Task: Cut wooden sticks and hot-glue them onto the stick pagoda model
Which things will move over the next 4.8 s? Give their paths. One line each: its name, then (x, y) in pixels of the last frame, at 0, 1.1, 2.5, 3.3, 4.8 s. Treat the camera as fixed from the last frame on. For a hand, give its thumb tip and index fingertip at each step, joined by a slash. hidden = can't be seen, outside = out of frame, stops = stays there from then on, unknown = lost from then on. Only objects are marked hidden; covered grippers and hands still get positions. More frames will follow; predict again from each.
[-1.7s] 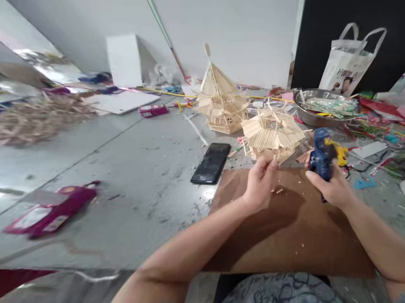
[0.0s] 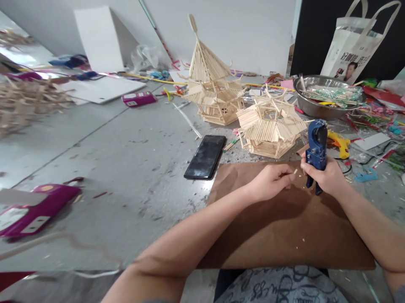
blue hand cutter: (316, 153) (315, 161) (294, 164) stops
short wooden stick: (294, 173) (290, 166) (278, 163) stops
left hand: (296, 175)/(291, 186) (295, 169)/(288, 170) (280, 165)/(284, 170) (285, 167)/(286, 171) (283, 170)/(284, 173)
right hand: (300, 165)/(302, 162) (296, 172)/(299, 163) (303, 175)/(299, 158) (296, 176)/(299, 165) (299, 175)/(300, 169)

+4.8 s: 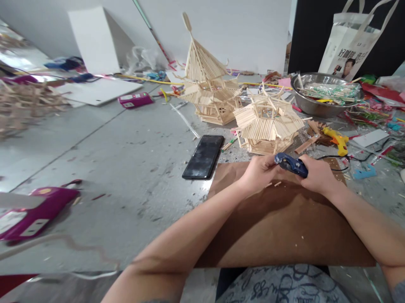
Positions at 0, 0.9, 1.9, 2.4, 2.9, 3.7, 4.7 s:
right hand: (297, 173)/(298, 166) (297, 173)/(297, 164) (297, 172)/(295, 158) (298, 171)/(298, 161) (298, 172)/(300, 167) (298, 173)/(296, 160) (297, 174)/(296, 167)

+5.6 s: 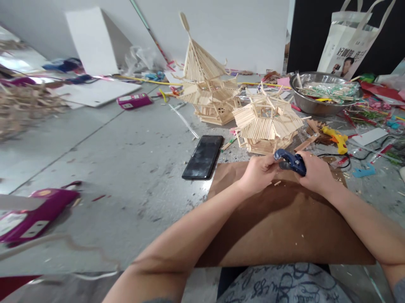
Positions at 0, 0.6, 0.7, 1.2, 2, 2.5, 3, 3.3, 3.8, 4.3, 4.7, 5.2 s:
blue hand cutter: (291, 162) (293, 159) (293, 159) (291, 162) (296, 155) (298, 154) (296, 156) (305, 151) (303, 155) (292, 159) stops
short wooden stick: hidden hidden hidden hidden (268, 184) (268, 184) (271, 183) (286, 171) (289, 172) (279, 157) (277, 160) (276, 162)
left hand: (278, 165)/(282, 168) (284, 167)/(283, 173) (278, 165)/(281, 170) (275, 167)/(281, 171) (263, 175)/(260, 178) (259, 179)/(257, 180) (266, 183)/(267, 188) (285, 175)/(282, 179) (291, 175)/(290, 178) (280, 160)/(281, 165) (275, 164)/(279, 172) (270, 167)/(278, 172)
right hand: (295, 171)/(295, 156) (296, 167)/(298, 153) (297, 168)/(297, 154) (296, 169)/(297, 156) (299, 165)/(299, 156) (299, 164)/(299, 156) (298, 165)/(297, 156) (295, 166)/(296, 163) (293, 171)/(295, 168) (295, 169)/(295, 154) (297, 168)/(297, 154) (297, 169)/(297, 159)

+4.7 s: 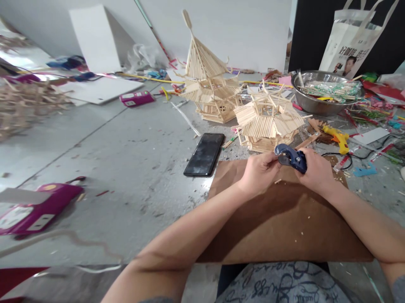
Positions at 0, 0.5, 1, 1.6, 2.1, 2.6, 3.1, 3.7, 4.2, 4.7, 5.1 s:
blue hand cutter: (292, 157) (291, 159) (292, 161) (292, 160) (293, 162) (302, 150) (297, 154) (292, 159) stops
left hand: (276, 161)/(279, 170) (271, 164)/(279, 170) (274, 165)/(280, 170) (278, 164)/(281, 169) (280, 165)/(283, 169) (283, 161)/(282, 166) (282, 159)/(283, 162) (273, 165)/(279, 170) stops
right hand: (297, 167)/(297, 153) (297, 168)/(298, 157) (298, 169)/(299, 162) (298, 168)/(298, 159) (298, 169)/(301, 163) (306, 159)/(303, 140) (304, 163)/(300, 149) (299, 167)/(298, 157) stops

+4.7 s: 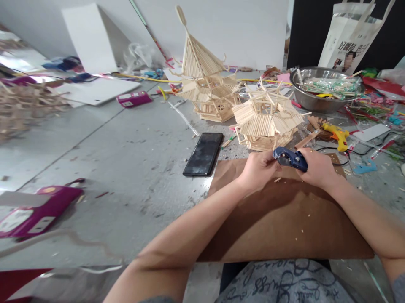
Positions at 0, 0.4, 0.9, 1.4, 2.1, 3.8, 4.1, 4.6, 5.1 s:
blue hand cutter: (291, 158) (291, 159) (291, 160) (291, 159) (299, 147) (306, 153) (301, 150) (301, 151) (294, 153)
short wooden stick: (277, 179) (277, 179) (277, 179) (277, 179) (277, 179) hidden (291, 168) (290, 169) (284, 156)
left hand: (274, 164)/(280, 169) (274, 163)/(280, 168) (275, 164)/(280, 169) (282, 162)/(282, 167) (282, 163)/(280, 170) unknown
right hand: (298, 167)/(296, 155) (297, 167)/(295, 154) (298, 167)/(297, 158) (298, 166)/(299, 161) (305, 157)/(304, 141) (310, 163)/(306, 154) (296, 164)/(295, 160) (294, 167)/(293, 164) (299, 166)/(291, 150)

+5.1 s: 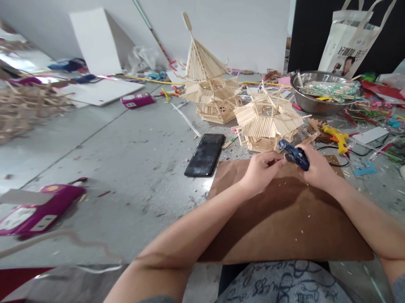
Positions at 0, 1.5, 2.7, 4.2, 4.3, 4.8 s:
blue hand cutter: (294, 155) (292, 159) (291, 162) (295, 161) (295, 159) (295, 165)
short wooden stick: (284, 157) (277, 162) (277, 163) (278, 152) (278, 152) (280, 156)
left hand: (285, 161)/(286, 165) (279, 161)/(279, 171) (281, 163)/(282, 171) (282, 156)/(276, 162) (282, 156)/(276, 162) (278, 160)/(276, 165)
right hand: (299, 167)/(292, 152) (300, 167)/(297, 156) (297, 168)/(295, 156) (293, 167)/(296, 152) (293, 166)/(297, 153) (290, 172)/(296, 156)

